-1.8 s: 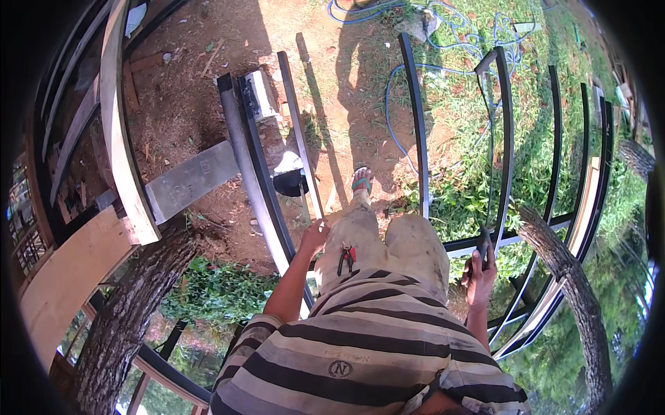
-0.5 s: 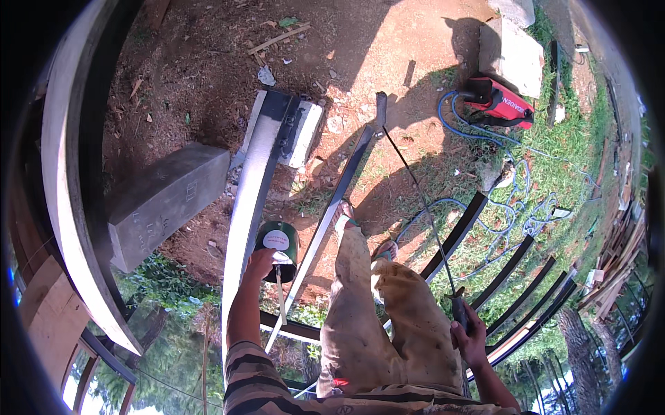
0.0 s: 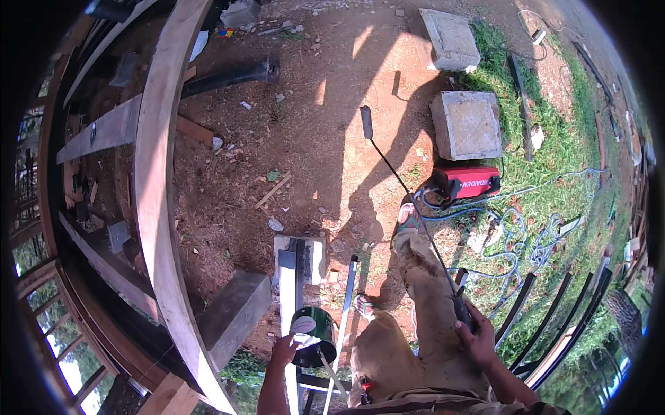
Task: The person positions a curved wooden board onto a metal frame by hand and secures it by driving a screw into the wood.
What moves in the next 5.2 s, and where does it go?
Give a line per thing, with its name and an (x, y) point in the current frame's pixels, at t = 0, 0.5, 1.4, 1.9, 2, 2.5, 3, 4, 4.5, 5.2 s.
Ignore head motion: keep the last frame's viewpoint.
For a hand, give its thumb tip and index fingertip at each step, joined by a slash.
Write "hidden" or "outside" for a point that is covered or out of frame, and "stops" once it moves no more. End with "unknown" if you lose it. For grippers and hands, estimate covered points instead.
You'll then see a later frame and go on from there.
green can of black paint with foil seal: (313, 335) (308, 128) outside outside stops
long-handled paint roller: (421, 218) (475, 92) outside outside outside outside outside hidden hidden hidden
left hand: (299, 343)/(294, 336) (269, 147)/(265, 141) outside outside outside outside unknown
right hand: (458, 327)/(463, 307) (511, 208)/(508, 193) outside/(462, 5) outside outside outside outside outside outside (286, 104)/(285, 107)

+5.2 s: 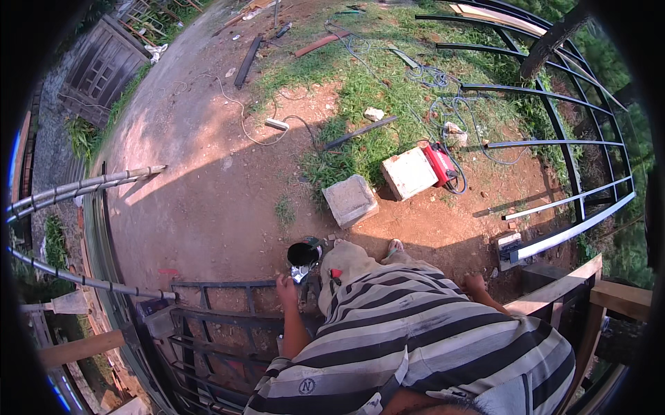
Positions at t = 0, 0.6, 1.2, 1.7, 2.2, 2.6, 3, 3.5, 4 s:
left hand: (290, 277)/(283, 274) (291, 273)/(293, 275) (255, 248)/(256, 249) (229, 208)/(236, 208) (219, 143)/(224, 148) (240, 102)/(243, 107) (255, 75)/(256, 77) (282, 17)/(283, 22) (318, 9)/(317, 13)
right hand: (465, 277)/(463, 278) (429, 213)/(429, 215) (385, 166)/(391, 167) (347, 167)/(351, 173) (312, 71)/(317, 75) (321, 51)/(326, 56) (331, 46)/(333, 50) (357, 33)/(358, 39) (384, 16)/(385, 21)

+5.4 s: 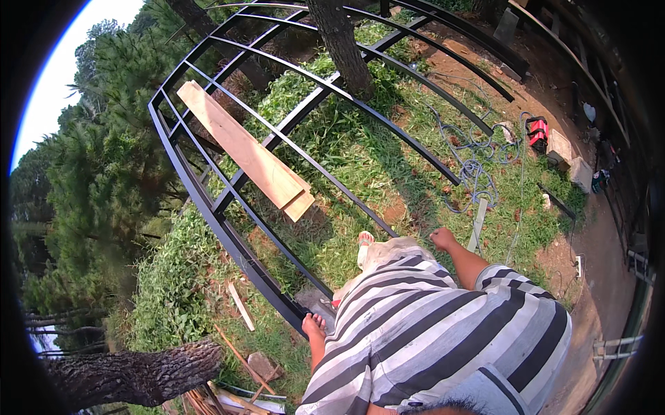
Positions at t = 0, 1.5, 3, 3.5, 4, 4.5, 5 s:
left hand: (306, 311)/(308, 310) (270, 208)/(271, 210) (326, 222)/(324, 222) (433, 211)/(427, 210) (488, 227)/(481, 226) (547, 192)/(542, 192) (583, 199)/(581, 200)
right hand: (428, 234)/(430, 236) (392, 263)/(397, 268) (424, 319)/(431, 325) (463, 327)/(457, 331) (496, 325)/(487, 326) (563, 296)/(557, 300) (562, 295)/(560, 298)

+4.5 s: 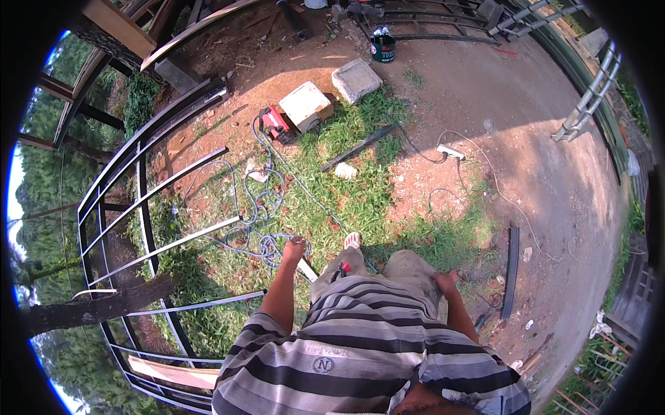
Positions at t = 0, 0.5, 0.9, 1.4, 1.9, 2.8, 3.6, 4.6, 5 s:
left hand: (303, 239)/(302, 241) (361, 145)/(361, 146) (377, 95)/(377, 96) (394, 82)/(393, 87) (374, 31)/(373, 37) (490, 43)/(493, 52) (469, 34)/(469, 41) (459, 36)/(459, 43) (459, 38)/(459, 44)
right hand: (433, 275)/(433, 278) (450, 237)/(452, 237) (490, 155)/(488, 159) (486, 100)/(486, 99) (422, 18)/(421, 19) (380, 17)/(378, 19) (404, 26)/(408, 27) (409, 16)/(402, 18) (409, 19)/(402, 21)

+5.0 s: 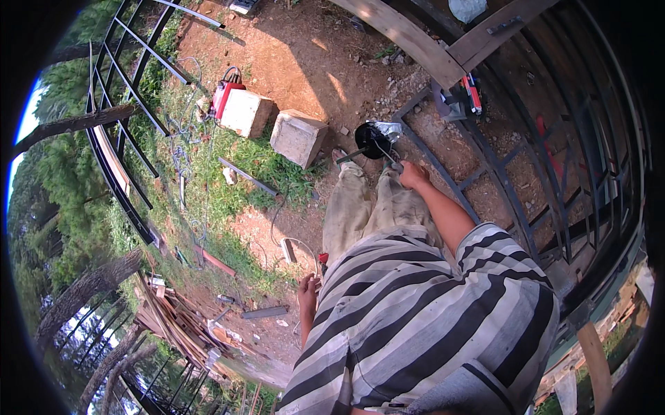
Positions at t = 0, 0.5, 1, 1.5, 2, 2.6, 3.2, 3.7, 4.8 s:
long-handled paint roller: (389, 157) (387, 159) (382, 164) (371, 177) (244, 189) (169, 216) (151, 214) (148, 200) (128, 166)
left hand: (310, 280)/(312, 276) (309, 280)/(311, 276) (310, 292)/(311, 288) (310, 301)/(312, 297) (275, 320)/(278, 315) (246, 303)/(251, 300) (208, 288)/(212, 285) (150, 271)/(153, 269) (133, 205)/(135, 203)
right hand: (400, 173)/(399, 161) (396, 175)/(396, 171) (399, 174)/(400, 167) (393, 162)/(393, 170) (264, 183)/(270, 189) (180, 213)/(185, 221) (163, 213)/(168, 219) (163, 208)/(165, 212) (137, 184)/(141, 187)

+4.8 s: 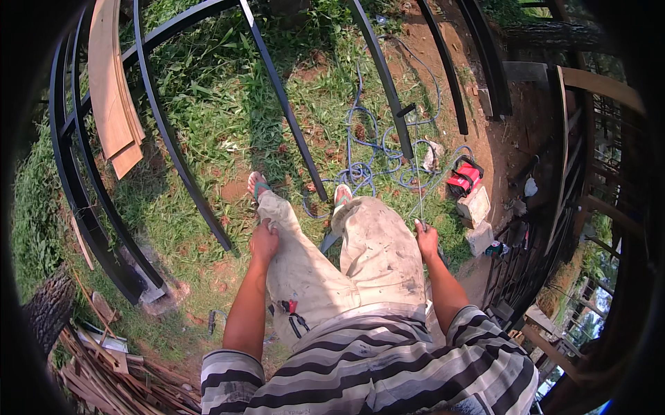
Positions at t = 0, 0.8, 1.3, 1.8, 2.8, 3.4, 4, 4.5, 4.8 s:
long-handled paint roller: (418, 171) (371, 87) (348, 25) (365, 68) (382, 144) (381, 193) (386, 218) (381, 201) (378, 172)
left hand: (274, 230)/(268, 222) (290, 231)/(287, 228) (305, 230)/(301, 229) (309, 223)/(304, 223) (266, 236)/(264, 233) stops
right hand: (416, 220)/(417, 230) (365, 130)/(369, 139) (346, 60)/(352, 69) (364, 107)/(368, 116) (370, 190)/(373, 199) (366, 233)/(366, 239) (362, 255)/(362, 260) (356, 236)/(357, 243) (358, 216)/(359, 221)

